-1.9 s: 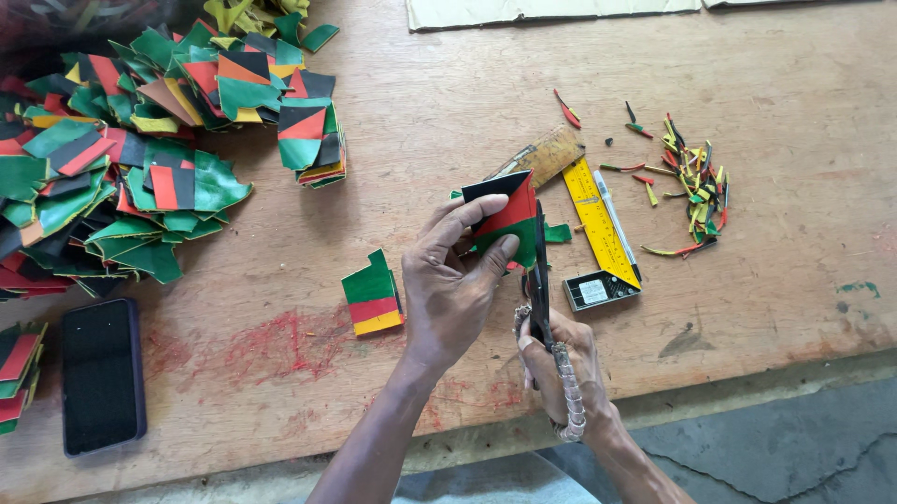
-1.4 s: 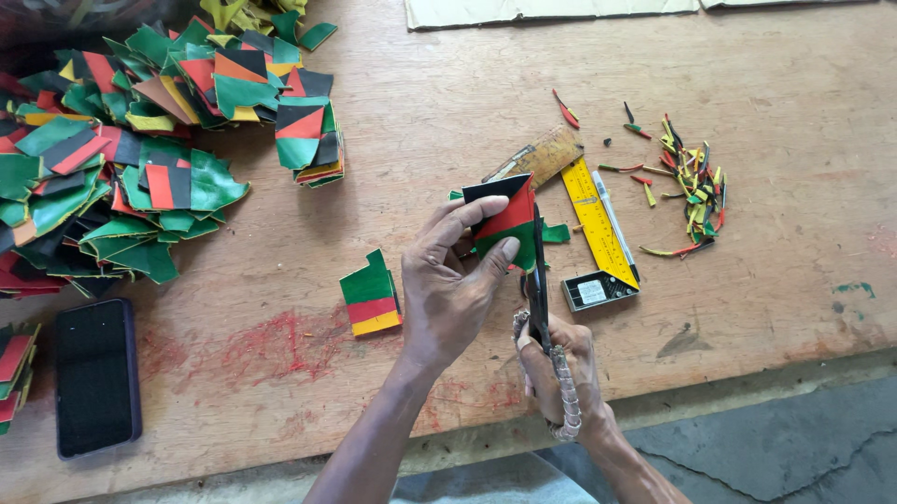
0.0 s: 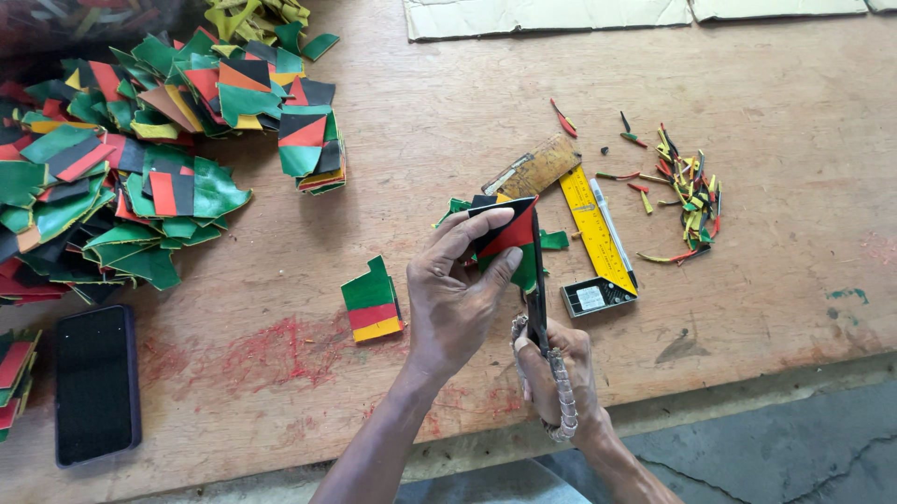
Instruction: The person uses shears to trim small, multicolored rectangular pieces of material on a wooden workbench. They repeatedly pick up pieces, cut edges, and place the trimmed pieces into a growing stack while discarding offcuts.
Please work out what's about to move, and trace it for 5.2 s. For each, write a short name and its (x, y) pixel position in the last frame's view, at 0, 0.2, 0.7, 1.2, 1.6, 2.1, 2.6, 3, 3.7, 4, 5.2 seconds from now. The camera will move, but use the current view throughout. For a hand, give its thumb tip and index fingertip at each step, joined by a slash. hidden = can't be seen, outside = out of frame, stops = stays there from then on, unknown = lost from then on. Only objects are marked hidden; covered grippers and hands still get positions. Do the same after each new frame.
black shears with wrapped handles: (540, 316) (535, 320) (540, 307) (538, 315) (547, 316) (551, 318) (560, 322) (560, 322) (555, 327) (549, 332) (520, 314)
black, red and green wedge-patterned piece: (507, 238) (505, 240) (513, 250) (513, 256) (533, 273) (486, 298) (365, 303) (357, 305) stops
green, black and yellow piece: (462, 209) (462, 209) (462, 209) (462, 209) (462, 209) (462, 209) (462, 209) (462, 209) (497, 236) (490, 214) (470, 240)
left hand: (519, 256)/(511, 213) (520, 253)/(508, 211) (526, 262)/(515, 219) (527, 266)/(518, 223) (539, 284)/(536, 243) (494, 306)/(492, 266) (379, 315)/(364, 275) (477, 263)/(441, 217) (473, 241)/(454, 234) (467, 230)/(467, 207) (493, 240)/(472, 200)
right hand: (517, 338)/(517, 356) (512, 342)/(515, 356) (516, 329)/(516, 339) (516, 332)/(518, 356) (522, 333)/(526, 348) (527, 336)/(531, 360) (539, 340)/(541, 360) (537, 340)/(533, 357) (534, 345)/(530, 362) (526, 365)/(528, 376) (498, 343)/(504, 341)

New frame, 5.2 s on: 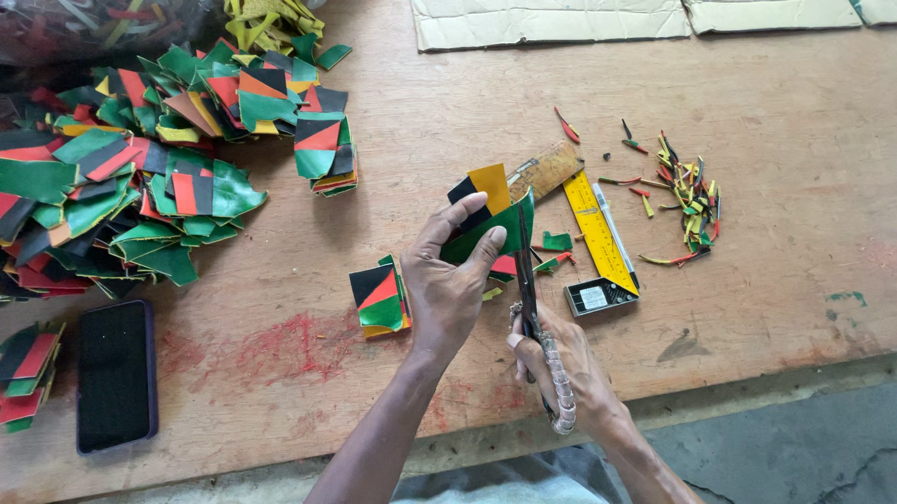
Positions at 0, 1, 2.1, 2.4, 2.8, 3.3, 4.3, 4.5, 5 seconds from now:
green, black and yellow piece: (489, 214) (495, 215) (493, 215) (500, 219) (501, 223) (500, 225) (483, 215) (489, 217) (496, 233)
left hand: (504, 233)/(484, 195) (506, 234)/(487, 197) (507, 236)/(488, 197) (515, 242)/(496, 202) (520, 245)/(501, 204) (519, 242)/(501, 203) (488, 236)/(470, 193) (494, 238)/(481, 199) (506, 249)/(496, 216)
right hand: (509, 335)/(514, 335) (518, 333)/(522, 343) (515, 335)/(518, 350) (515, 323)/(521, 333) (520, 327)/(518, 336) (515, 325)/(521, 349) (522, 359)/(523, 366) (520, 354)/(521, 361) (516, 342)/(519, 348)

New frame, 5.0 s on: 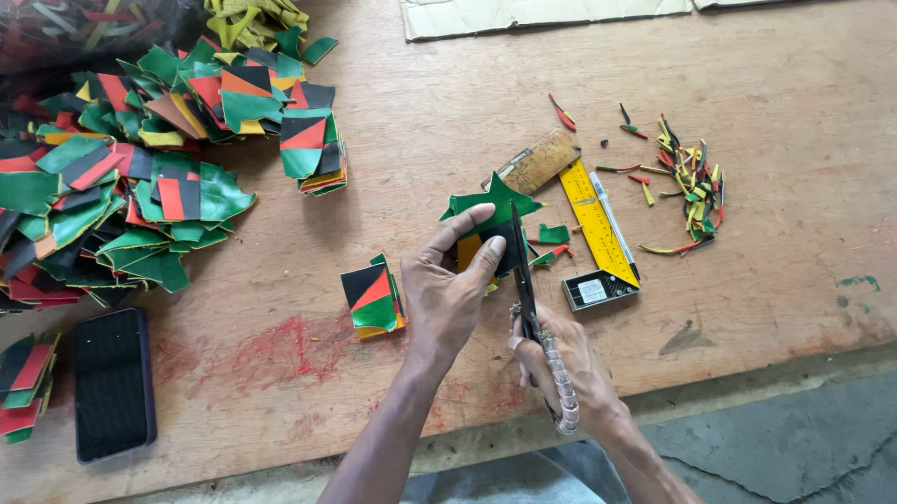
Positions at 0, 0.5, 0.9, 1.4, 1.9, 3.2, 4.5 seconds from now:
black shears with wrapped handles: (528, 308) (530, 300) (531, 304) (532, 305) (530, 306) (543, 301) (562, 312)
green, black and yellow piece: (489, 228) (494, 228) (496, 227) (497, 228) (498, 228) (515, 256) (362, 297)
left hand: (501, 243)/(491, 209) (507, 245)/(495, 211) (508, 243)/(498, 206) (511, 243)/(499, 205) (513, 245)/(499, 201) (535, 273)/(523, 220) (369, 301)/(350, 258)
right hand: (514, 337)/(518, 343) (515, 329)/(520, 339) (518, 328)/(523, 349) (518, 330)/(523, 349) (514, 330)/(523, 346) (524, 320)/(530, 334) (542, 331)/(549, 361)

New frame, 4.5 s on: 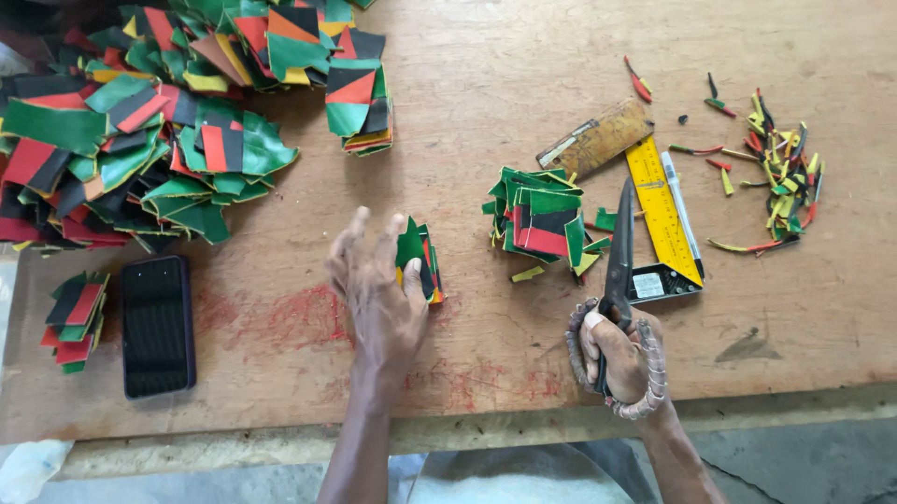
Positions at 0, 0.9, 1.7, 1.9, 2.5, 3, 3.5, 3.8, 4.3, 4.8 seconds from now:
black shears with wrapped handles: (617, 300) (614, 298) (592, 309) (577, 303) (576, 296) (575, 296) (578, 299) (579, 301) (579, 304) (580, 294)
red, black and green striped piece: (547, 224) (550, 224) (533, 201) (538, 204) (541, 201) (541, 201) (543, 201) (546, 201) (547, 204) (553, 216)
left hand: (415, 267)/(400, 220) (544, 233)/(552, 205) (552, 217)/(542, 172) (556, 221)/(543, 170) (557, 218)/(546, 168) (557, 219)/(546, 169) (560, 218)/(550, 169) (560, 219)/(554, 167) (562, 223)/(554, 170) (569, 231)/(565, 184)
right hand: (592, 317)/(596, 349) (589, 313)/(584, 332) (573, 340)/(572, 349) (556, 335)/(562, 341) (554, 325)/(557, 329) (554, 324)/(559, 331) (558, 325)/(561, 333) (561, 323)/(561, 334) (560, 322)/(564, 347) (560, 330)/(560, 327)

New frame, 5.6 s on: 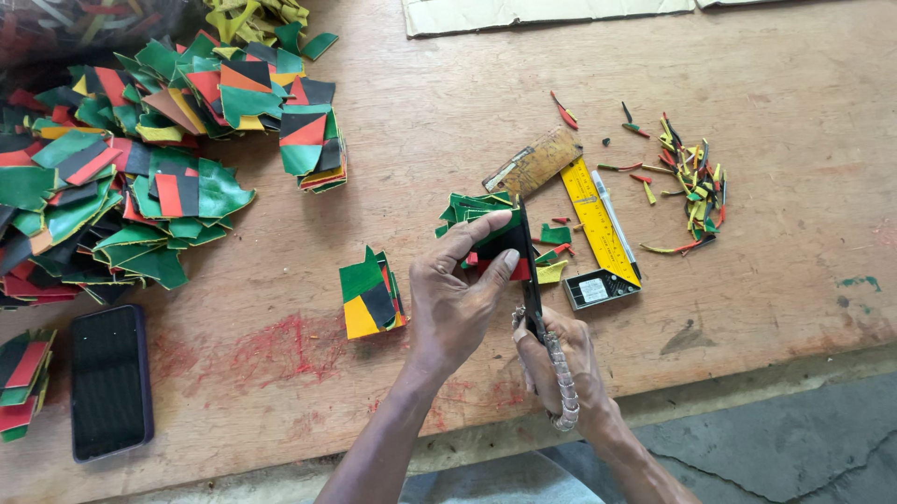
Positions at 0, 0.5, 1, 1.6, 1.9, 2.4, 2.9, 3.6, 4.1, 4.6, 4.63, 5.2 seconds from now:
black shears with wrapped handles: (534, 305) (543, 311) (547, 305) (552, 313) (542, 319) (533, 313) stops
red, black and green striped piece: (502, 245) (512, 253) (523, 258) (495, 240) (489, 232) (488, 223) stops
left hand: (515, 257)/(507, 213) (530, 266)/(525, 226) (538, 276)/(523, 216) (493, 245)/(493, 227) (499, 247)/(489, 209) (504, 237)/(489, 196) (506, 237)/(496, 197) stops
right hand: (516, 328)/(517, 342) (522, 337)/(522, 344) (527, 324)/(540, 348) (533, 343)/(533, 352) (522, 351)/(520, 350) (515, 344)/(518, 348) (514, 341)/(522, 348) stops

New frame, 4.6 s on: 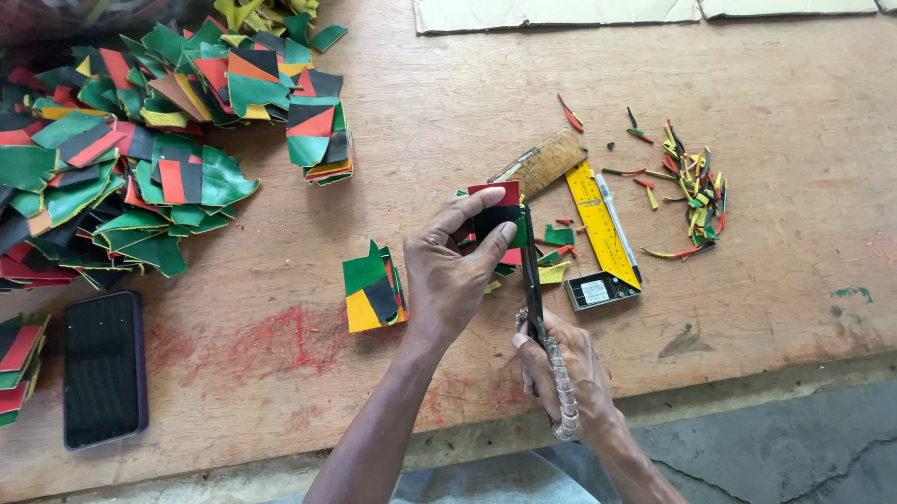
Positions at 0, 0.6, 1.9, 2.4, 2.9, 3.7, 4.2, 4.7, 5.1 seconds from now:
black shears with wrapped handles: (535, 314) (537, 313) (539, 317) (539, 310) (545, 308) (544, 299) (543, 301) (557, 305) (567, 307)
red, black and green striped piece: (496, 218) (499, 218) (504, 221) (508, 225) (514, 227) (516, 237) (515, 240) (534, 259) (536, 286)
left hand: (513, 229)/(501, 193) (515, 229)/(506, 193) (520, 235)/(512, 196) (523, 239)/(515, 199) (530, 242)/(522, 200) (530, 253)/(521, 211) (531, 255)/(522, 213) (547, 281)/(544, 235) (538, 284)/(543, 260)
right hand: (516, 335)/(521, 344) (518, 333)/(522, 347) (521, 338)/(522, 351) (519, 334)/(521, 345) (527, 331)/(525, 342) (522, 323)/(524, 332) (526, 323)/(524, 336) (533, 324)/(539, 338) (546, 326)/(549, 345)

